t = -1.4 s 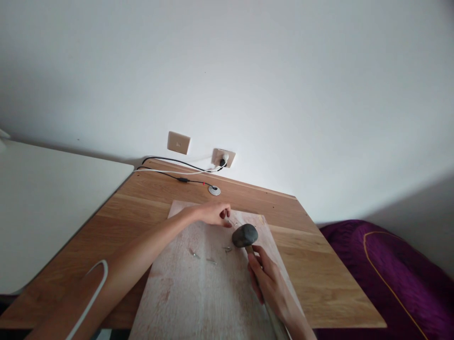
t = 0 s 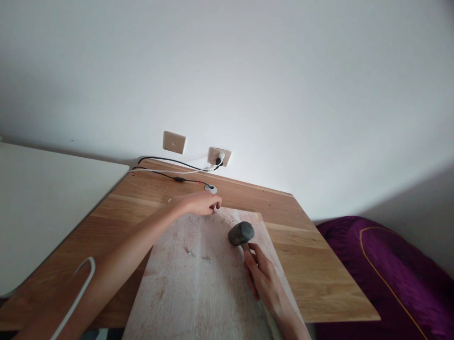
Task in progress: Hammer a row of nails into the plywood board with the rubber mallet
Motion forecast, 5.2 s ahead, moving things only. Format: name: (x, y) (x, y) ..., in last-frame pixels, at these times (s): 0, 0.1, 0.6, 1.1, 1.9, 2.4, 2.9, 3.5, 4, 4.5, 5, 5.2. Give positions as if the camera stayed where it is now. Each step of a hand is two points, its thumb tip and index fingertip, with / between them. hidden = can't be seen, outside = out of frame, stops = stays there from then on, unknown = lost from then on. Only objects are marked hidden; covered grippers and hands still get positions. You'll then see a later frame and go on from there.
rubber mallet: (255, 270) (255, 270) (255, 270) (255, 271) (255, 271) (256, 273) (256, 277) (253, 276) (255, 273) (255, 267) (242, 254) (242, 255)
small metal nail: (215, 208) (218, 209) (217, 211) (217, 210) (218, 211) (215, 215) (214, 216) stops
left hand: (210, 211)/(217, 213) (211, 212)/(219, 214) (210, 214)/(219, 218) (211, 216)/(214, 218) (210, 217)/(216, 220) (213, 220)/(216, 221) (214, 221)/(215, 217) (215, 221)/(213, 220) stops
right hand: (244, 248)/(239, 252) (244, 248)/(239, 252) (245, 248)/(238, 251) (245, 248)/(239, 252) (244, 249)/(239, 252) (244, 249)/(239, 254) (244, 249)/(240, 252) (244, 249)/(239, 252) (244, 250)/(239, 250) (243, 243)/(239, 244) (228, 228)/(226, 230) (229, 230)/(226, 231)

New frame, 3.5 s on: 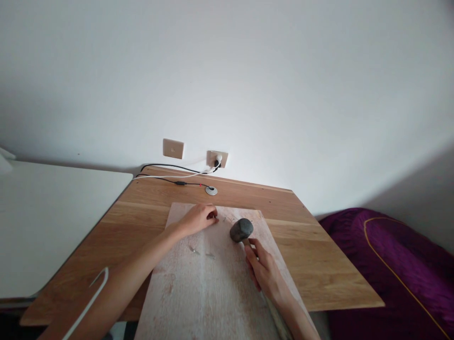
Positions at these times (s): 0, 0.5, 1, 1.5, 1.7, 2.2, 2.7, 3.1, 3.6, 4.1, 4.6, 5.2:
rubber mallet: (256, 267) (258, 265) (257, 258) (245, 247) (244, 249) (244, 248) (243, 248) (245, 248) (244, 246) stops
right hand: (246, 243)/(243, 246) (246, 244)/(242, 245) (245, 237)/(242, 239) (230, 224)/(228, 226) (230, 225)/(228, 227) (230, 225)/(228, 227) (230, 225)/(227, 227) (230, 225)/(227, 227) (229, 224)/(228, 226) (228, 222)/(228, 226) (231, 222)/(231, 226) (226, 224)/(225, 226)

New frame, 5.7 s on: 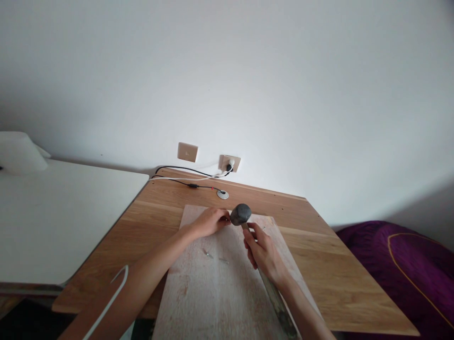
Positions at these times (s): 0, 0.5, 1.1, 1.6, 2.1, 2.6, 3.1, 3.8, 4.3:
rubber mallet: (258, 253) (255, 254) (288, 279) (287, 281) (286, 283) (284, 280) (290, 279) (287, 281) (287, 282)
left hand: (229, 222)/(230, 224) (231, 234)/(233, 213) (238, 226)/(237, 222) (247, 240)/(249, 242) (245, 239)/(249, 241) (245, 236)/(248, 238) (246, 244)/(252, 245) (249, 246)/(246, 250) (244, 245)/(246, 249)
right hand: (243, 228)/(242, 233) (239, 229)/(236, 231) (275, 254)/(269, 252) unknown

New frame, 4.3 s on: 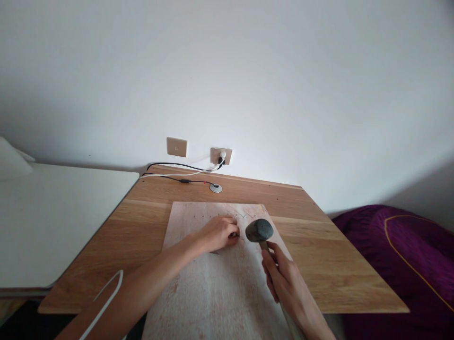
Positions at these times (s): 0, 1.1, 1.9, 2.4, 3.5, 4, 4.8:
small metal nail: (237, 235) (224, 217) (206, 211) (205, 218) (199, 216) (203, 214) (205, 211)
left hand: (235, 237)/(237, 241) (225, 219)/(225, 221) (206, 213)/(212, 214) (197, 222)/(209, 222) (196, 219)/(198, 220) (200, 219)/(202, 219) (202, 214)/(205, 216)
right hand: (261, 250)/(256, 247) (264, 247)/(262, 254) (263, 249)/(261, 255) (263, 249)/(261, 254) (263, 249)/(260, 252) (263, 249)/(260, 253) (264, 249)/(262, 255)

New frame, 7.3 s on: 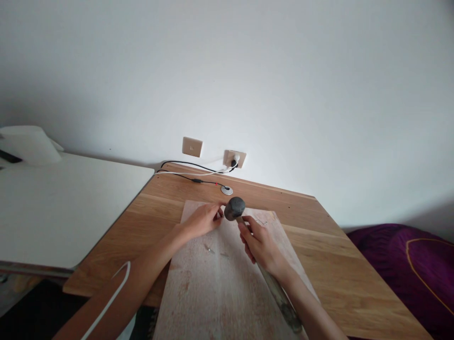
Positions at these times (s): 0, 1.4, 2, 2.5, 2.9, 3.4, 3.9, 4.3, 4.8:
rubber mallet: (255, 247) (250, 246) (250, 245) (250, 246) (249, 247) (254, 251) (260, 269) stops
small metal nail: (209, 248) (209, 248) (209, 248) (209, 248) (209, 248) (209, 248) (210, 247) (211, 246) (210, 207)
left hand: (218, 219)/(227, 210) (218, 217)/(225, 212) (219, 218)/(227, 209) (217, 218)/(226, 207) (218, 218)/(225, 210) (219, 219)/(227, 204) (216, 238)/(227, 235) (208, 245)/(216, 246) (210, 213)/(215, 207)
right hand: (239, 223)/(237, 228) (237, 224)/(234, 227) (237, 221)/(234, 225) (236, 224)/(232, 226) (236, 224)/(232, 226) (240, 228)/(237, 230) (243, 247)/(243, 256) stops

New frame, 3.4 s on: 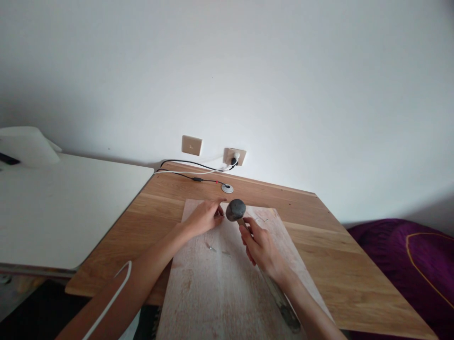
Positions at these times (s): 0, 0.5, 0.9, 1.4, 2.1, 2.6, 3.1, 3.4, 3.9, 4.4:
rubber mallet: (255, 248) (262, 267) (262, 267) (262, 266) (263, 268) (263, 268) (262, 267) (258, 259) (241, 241) (241, 240)
small metal nail: (211, 246) (212, 245) (213, 244) (211, 205) (216, 207) (217, 208) (218, 210) (217, 210) (212, 212) (212, 212)
left hand: (220, 217)/(228, 203) (217, 237)/(228, 233) (209, 243)/(218, 244) (210, 211)/(215, 205) (211, 213)/(219, 210) (212, 213)/(219, 210) (214, 214)/(221, 211) (213, 214)/(222, 209) (213, 216)/(220, 207) (211, 216)/(220, 206)
right hand: (241, 226)/(238, 228) (244, 245)/(245, 254) (246, 245)/(245, 253) (244, 245)/(244, 253) (244, 245)/(244, 252) (244, 245)/(244, 252) (244, 245)/(243, 253) (238, 238)/(240, 245) (225, 221)/(225, 227) (226, 222)/(224, 228)

